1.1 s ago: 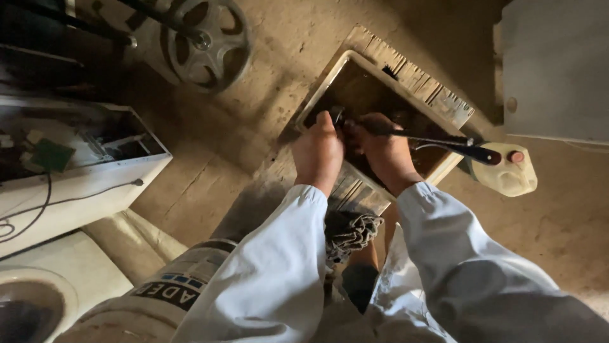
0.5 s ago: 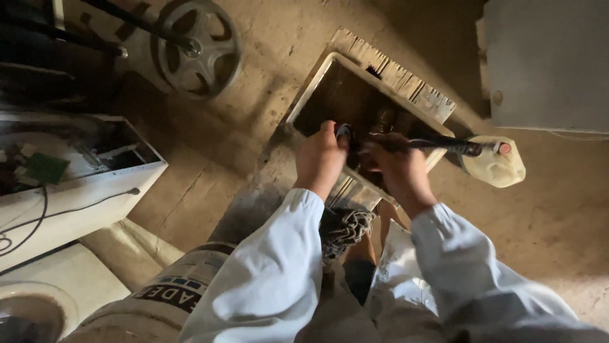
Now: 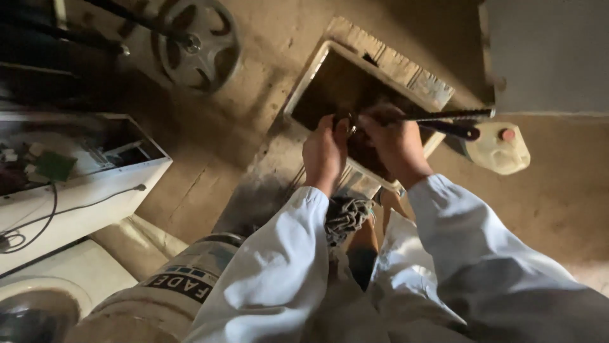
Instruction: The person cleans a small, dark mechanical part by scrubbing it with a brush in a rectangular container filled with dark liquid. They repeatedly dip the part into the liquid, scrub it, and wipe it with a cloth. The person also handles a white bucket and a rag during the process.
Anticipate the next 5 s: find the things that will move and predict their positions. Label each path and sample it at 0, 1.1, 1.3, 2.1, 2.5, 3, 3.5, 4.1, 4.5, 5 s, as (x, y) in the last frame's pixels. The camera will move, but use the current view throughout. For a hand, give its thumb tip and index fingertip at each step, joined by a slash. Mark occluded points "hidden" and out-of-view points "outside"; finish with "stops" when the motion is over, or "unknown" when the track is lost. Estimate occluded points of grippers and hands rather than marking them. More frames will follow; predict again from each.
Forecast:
small dark mechanical part: (349, 125) (345, 137) stops
long thin brush: (423, 116) (407, 139) (403, 123) (409, 127) (405, 139) (403, 115) (402, 134) (392, 121) (418, 124) (393, 109)
left hand: (343, 123)/(335, 128) (343, 142)/(345, 111) (346, 140)/(344, 117) (347, 148)/(340, 116) (349, 146)/(335, 116) (353, 150)/(337, 116) (351, 152)/(332, 119) (350, 152)/(337, 119) (354, 151)/(334, 115) (347, 151)/(336, 121)
right hand: (358, 128)/(361, 121) (357, 132)/(356, 122) (357, 132)/(356, 124) (358, 128)/(359, 120) (352, 130)/(353, 118) (354, 120)/(352, 109) (365, 131)/(370, 124) (349, 131)/(349, 125) (367, 132)/(369, 124) (354, 135)/(347, 127)

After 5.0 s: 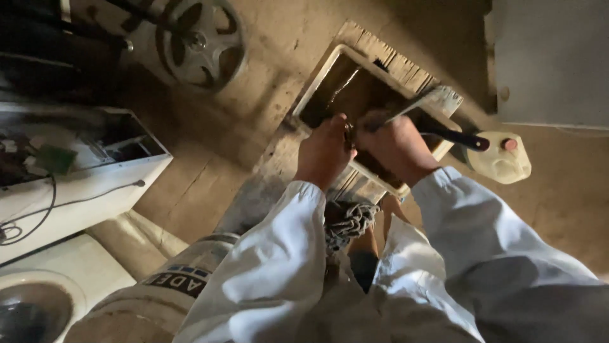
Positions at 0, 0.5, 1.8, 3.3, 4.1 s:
long thin brush: (400, 111) (428, 103) (421, 134) (412, 83) (387, 114)
left hand: (352, 152)/(341, 121) (357, 154)/(336, 119) (347, 150)/(331, 108) (358, 157)/(337, 128) (345, 152)/(340, 119)
right hand: (359, 135)/(352, 127) (363, 125)/(379, 132) (369, 130)/(372, 122) (355, 129)/(356, 127) (355, 129)/(353, 125)

